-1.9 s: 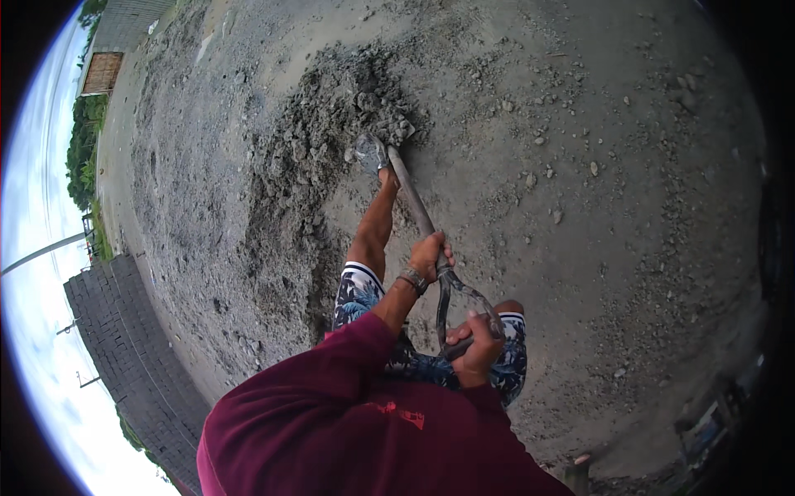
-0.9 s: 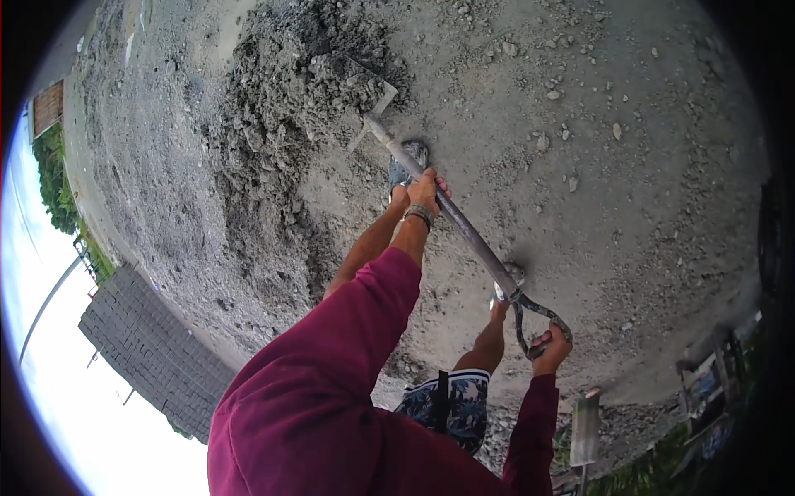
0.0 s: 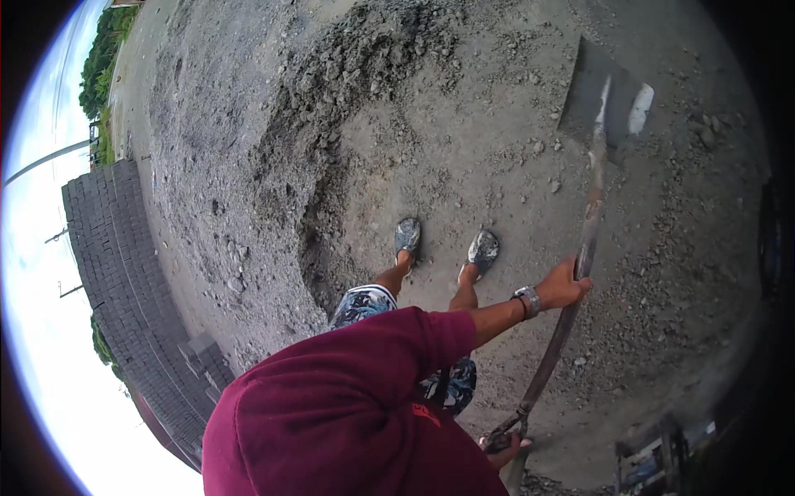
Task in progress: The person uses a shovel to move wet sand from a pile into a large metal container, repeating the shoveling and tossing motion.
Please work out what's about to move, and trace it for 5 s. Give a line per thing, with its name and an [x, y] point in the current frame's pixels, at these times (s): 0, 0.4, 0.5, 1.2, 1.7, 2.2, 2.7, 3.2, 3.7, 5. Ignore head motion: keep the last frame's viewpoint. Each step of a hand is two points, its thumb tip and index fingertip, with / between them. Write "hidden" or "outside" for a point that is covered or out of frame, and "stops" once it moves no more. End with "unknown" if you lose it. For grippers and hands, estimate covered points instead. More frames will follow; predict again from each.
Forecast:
metal shovel with D-handle: [589, 242] [411, 201] [408, 187] [367, 98] [398, 121] [380, 143] [561, 245] [479, 271] [459, 212] [426, 121]
left hand: [583, 279]/[577, 268] [429, 201]/[430, 205] [427, 202]/[427, 207] [402, 124]/[404, 129] [393, 108]/[397, 118] [382, 127]/[381, 129] [577, 229]/[569, 220] [487, 260]/[480, 267] [466, 217]/[467, 223] [443, 140]/[445, 149]
right hand: [519, 429]/[511, 431] [495, 311]/[493, 319] [467, 276]/[467, 284] [425, 152]/[430, 159] [479, 188]/[479, 189] [475, 243]/[475, 244] [476, 365]/[470, 366] [487, 423]/[489, 423] [531, 316]/[529, 324] [485, 192]/[485, 203]

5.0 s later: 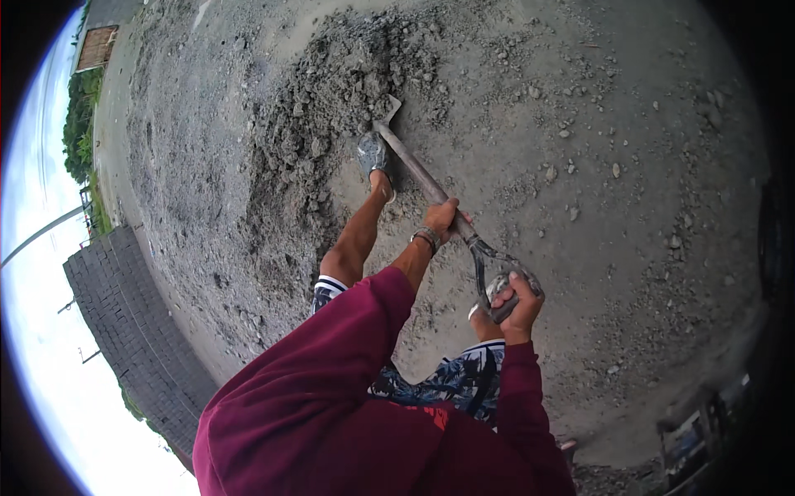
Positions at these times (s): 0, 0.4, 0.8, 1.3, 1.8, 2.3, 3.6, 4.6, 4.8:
metal shovel with D-handle: [432, 186] [429, 183] [415, 172] [435, 182] [581, 273] [618, 297] [460, 127] [465, 122] [470, 126]
left hand: [454, 198]/[457, 206] [425, 164]/[428, 170] [415, 159]/[416, 163] [416, 154]/[418, 159] [599, 252]/[594, 257] [631, 310]/[621, 304] [488, 163]/[491, 171] [450, 102]/[453, 110] [457, 110]/[458, 114]
right hand: [516, 275]/[517, 288] [536, 287]/[536, 289] [524, 277]/[523, 279] [536, 266]/[538, 269] [552, 411]/[549, 416] [558, 468]/[552, 469] [551, 227]/[556, 237] [593, 215]/[595, 217] [599, 231]/[602, 234]

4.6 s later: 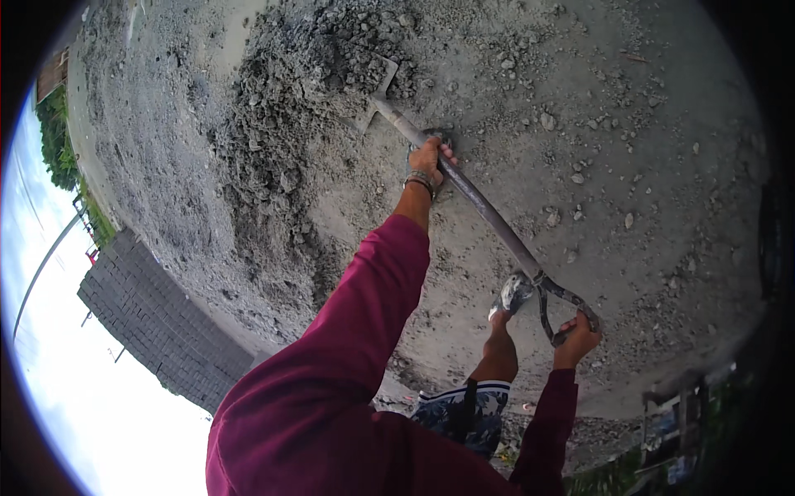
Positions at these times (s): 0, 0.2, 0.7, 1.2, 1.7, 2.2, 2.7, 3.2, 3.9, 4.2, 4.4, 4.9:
metal shovel with D-handle: [457, 177] [462, 190] [593, 310] [625, 353] [480, 321] [528, 302] [476, 269] [459, 146] [459, 141] [419, 143] [426, 167] [651, 313]
left hand: [439, 137]/[443, 144] [448, 151]/[449, 157] [619, 309]/[610, 305] [627, 392]/[620, 377] [497, 294]/[490, 289] [547, 297]/[547, 301] [509, 279]/[509, 284] [508, 163]/[514, 171] [444, 106]/[448, 111] [409, 113]/[411, 118] [417, 135]/[420, 141] [668, 330]/[665, 310]
right hand: [581, 311]/[582, 315] [583, 326]/[585, 329] [567, 421]/[563, 423] [545, 468]/[543, 466] [567, 462]/[560, 469] [594, 437]/[584, 451] [548, 395]/[547, 402] [600, 271]/[597, 284] [617, 282]/[618, 284] [572, 275]/[574, 278] [567, 303]/[567, 305] [536, 413]/[535, 405]

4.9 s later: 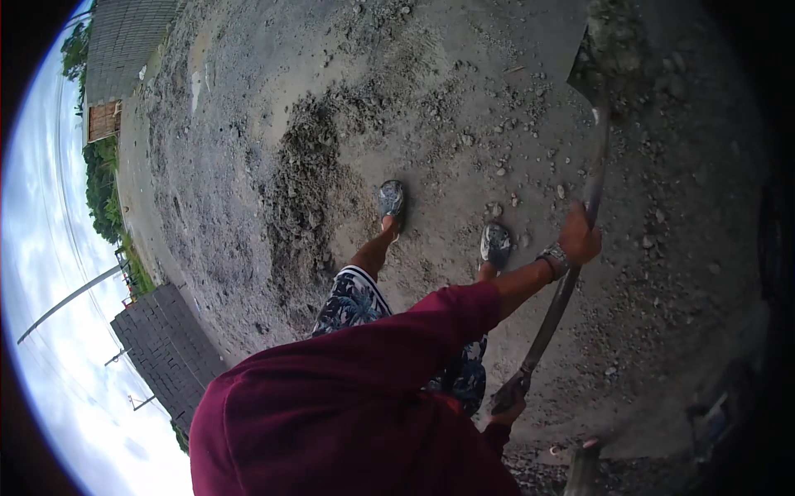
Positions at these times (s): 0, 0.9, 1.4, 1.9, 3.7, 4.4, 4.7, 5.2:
metal shovel with D-handle: [584, 236] [378, 214] [366, 211] [372, 168] [464, 244] [353, 165] [385, 198] [610, 254]
left hand: [590, 228]/[576, 213] [417, 224]/[421, 227] [406, 226]/[410, 230] [393, 172]/[405, 184] [481, 230]/[479, 238] [351, 147]/[352, 150] [383, 178]/[384, 184] [618, 258]/[610, 242]
right hand: [521, 387]/[519, 380] [448, 264]/[453, 272] [429, 264]/[430, 274] [456, 190]/[457, 194] [528, 420]/[527, 422] [421, 218]/[423, 221] [479, 282]/[479, 285] [483, 400]/[474, 401]

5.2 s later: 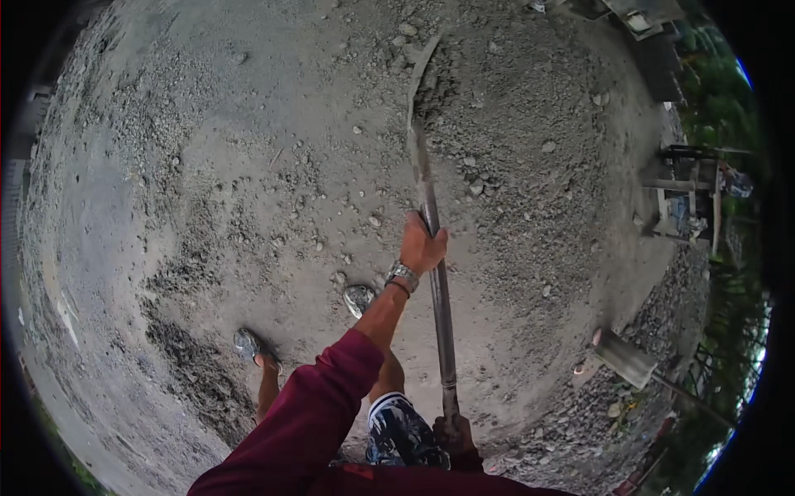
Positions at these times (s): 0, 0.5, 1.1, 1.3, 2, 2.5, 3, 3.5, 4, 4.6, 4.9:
metal shovel with D-handle: [434, 236] [375, 324] [285, 364] [251, 368] [193, 376] [200, 356] [207, 372] [279, 348] [389, 307] [223, 353] [189, 371]
left hand: [439, 234]/[421, 230] [375, 312]/[375, 316] [293, 347]/[299, 347] [275, 346]/[279, 347] [214, 360]/[218, 360] [197, 351]/[208, 347] [200, 364]/[202, 365] [265, 337]/[267, 340] [372, 338]/[364, 325] [220, 337]/[223, 338] [184, 357]/[186, 358]
right hand: [456, 414]/[450, 422] [526, 431]/[526, 435] [379, 360]/[386, 366] [315, 351]/[321, 353] [218, 381]/[223, 382] [237, 343]/[240, 344] [262, 348]/[265, 350] [429, 364]/[431, 367] [458, 450]/[456, 443] [276, 372]/[283, 370] [238, 382]/[243, 382]

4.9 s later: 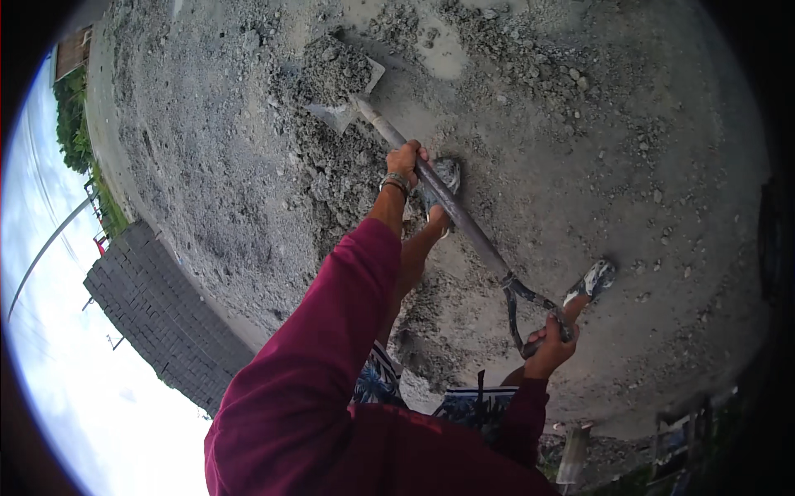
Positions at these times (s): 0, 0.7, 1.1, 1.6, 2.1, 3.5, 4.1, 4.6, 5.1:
metal shovel with D-handle: [439, 188] [655, 348] [670, 433] hidden outside [547, 494] [631, 377] [555, 330] [497, 339]
left hand: [421, 144]/[422, 149] [668, 321]/[661, 326] [676, 434]/[681, 420] [658, 415]/[653, 394] [381, 408]/[387, 409] outside/[565, 486] [628, 479]/[641, 475] [611, 423]/[625, 419] [556, 419]/[568, 417]
right hand: [556, 317]/[560, 320] [577, 444]/[574, 444] [540, 489]/[535, 492] outside outside outside/[586, 482] [635, 347]/[645, 334] [564, 316]/[576, 305] [519, 339]/[538, 335]

